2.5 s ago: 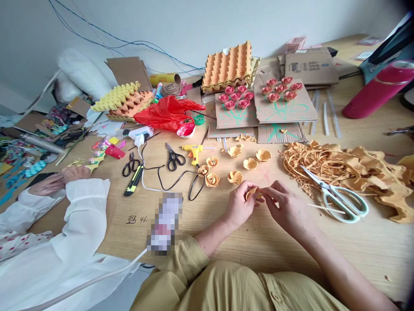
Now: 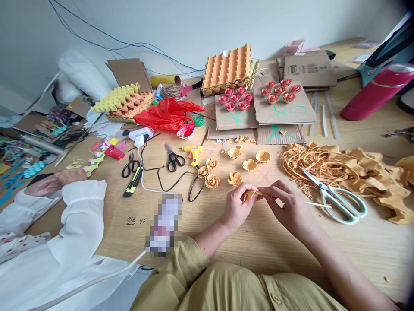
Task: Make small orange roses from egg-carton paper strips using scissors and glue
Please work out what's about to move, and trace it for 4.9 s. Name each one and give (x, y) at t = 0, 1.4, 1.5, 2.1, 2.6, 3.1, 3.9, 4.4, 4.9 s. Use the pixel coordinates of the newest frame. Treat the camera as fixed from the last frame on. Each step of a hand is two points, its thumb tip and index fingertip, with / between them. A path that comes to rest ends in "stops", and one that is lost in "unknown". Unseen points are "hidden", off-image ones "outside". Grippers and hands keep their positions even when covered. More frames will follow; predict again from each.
thin white curling stick: (309, 203) (307, 200) (307, 200) (306, 198) (313, 206) (311, 211) (311, 210) (312, 209) (311, 206)
left hand: (260, 193)/(258, 193) (256, 195)/(257, 193) (257, 196)/(257, 194) (259, 195)/(256, 193) (258, 192)/(254, 190) (256, 196)/(257, 187) (251, 196)/(257, 188) (254, 196)/(258, 188) (256, 196)/(257, 191)

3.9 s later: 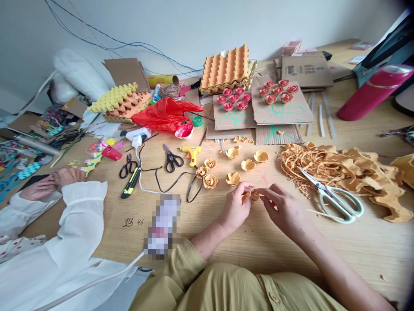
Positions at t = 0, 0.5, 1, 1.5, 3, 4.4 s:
thin white curling stick: (309, 210) (310, 209) (309, 206) (308, 203) (307, 201) (304, 201)

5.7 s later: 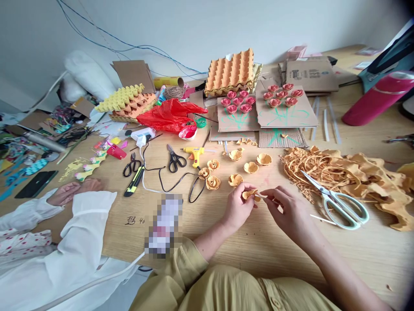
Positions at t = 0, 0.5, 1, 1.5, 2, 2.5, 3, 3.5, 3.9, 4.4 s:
thin white curling stick: (312, 216) (311, 214) (312, 209) stops
left hand: (255, 196)/(256, 190) (255, 199)/(259, 192) (257, 198)/(258, 193) (258, 198)/(256, 192) (261, 197)/(258, 199) (261, 197)/(260, 198) stops

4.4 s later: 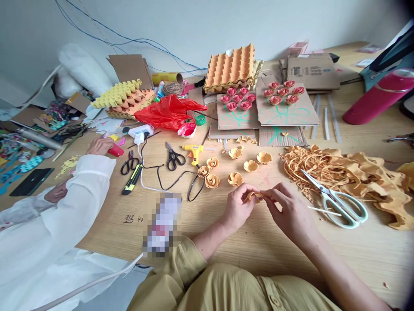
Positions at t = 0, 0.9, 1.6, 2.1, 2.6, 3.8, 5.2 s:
thin white curling stick: (310, 207) (314, 208) (320, 207) (301, 171) (323, 164) (310, 160) (322, 201)
orange egg-carton petal cup: (253, 196) (252, 195) (260, 198) (263, 161) (264, 157) (263, 156) (265, 159)
orange egg-carton petal cup: (264, 158) (264, 158) (264, 158) hidden hidden (265, 160) (261, 193)
left hand: (259, 196)/(260, 195) (261, 195)/(259, 192) (268, 205)/(265, 192) (266, 209)/(269, 198) (267, 211)/(270, 200) (269, 210)/(272, 202) (262, 198)/(262, 185)
right hand: (264, 197)/(259, 195) (266, 197)/(263, 195) (268, 191)/(270, 194) (258, 161)/(260, 165) (273, 151)/(274, 154) (272, 158)/(268, 158) (274, 193)/(268, 192)

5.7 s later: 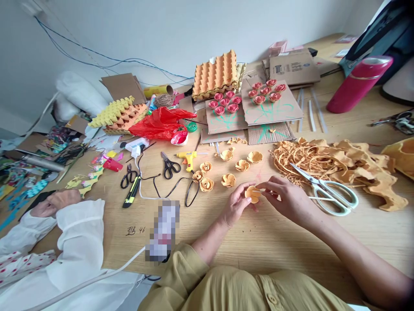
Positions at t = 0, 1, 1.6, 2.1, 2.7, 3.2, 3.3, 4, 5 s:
thin white curling stick: (310, 198) (261, 184) (262, 187) (260, 187) (308, 199) (305, 200) (305, 200) (303, 199) (303, 196)
left hand: (254, 198)/(256, 184) (241, 185)/(252, 186) (246, 189)/(252, 184) (240, 185)/(250, 186) (253, 194)/(254, 185) (250, 195)/(253, 185) (250, 195)/(253, 185) (252, 194)/(252, 183) (254, 194)/(253, 195)
right hand: (264, 192)/(256, 189) (269, 185)/(265, 186) (267, 188)/(264, 189) (264, 188)/(263, 192) (262, 193)/(255, 189) (260, 195)/(252, 192) (260, 195)/(252, 193) (261, 195)/(253, 195) (260, 196)/(259, 199)

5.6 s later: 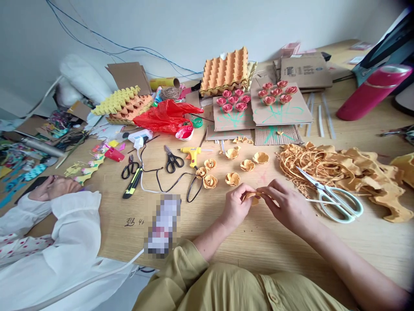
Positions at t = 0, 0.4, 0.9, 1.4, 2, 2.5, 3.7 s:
left hand: (255, 194)/(257, 195) (255, 197)/(258, 194) (255, 196)/(259, 194) (256, 196)/(258, 195) (258, 197)/(257, 195) (258, 197)/(257, 194) (251, 192)/(254, 182)

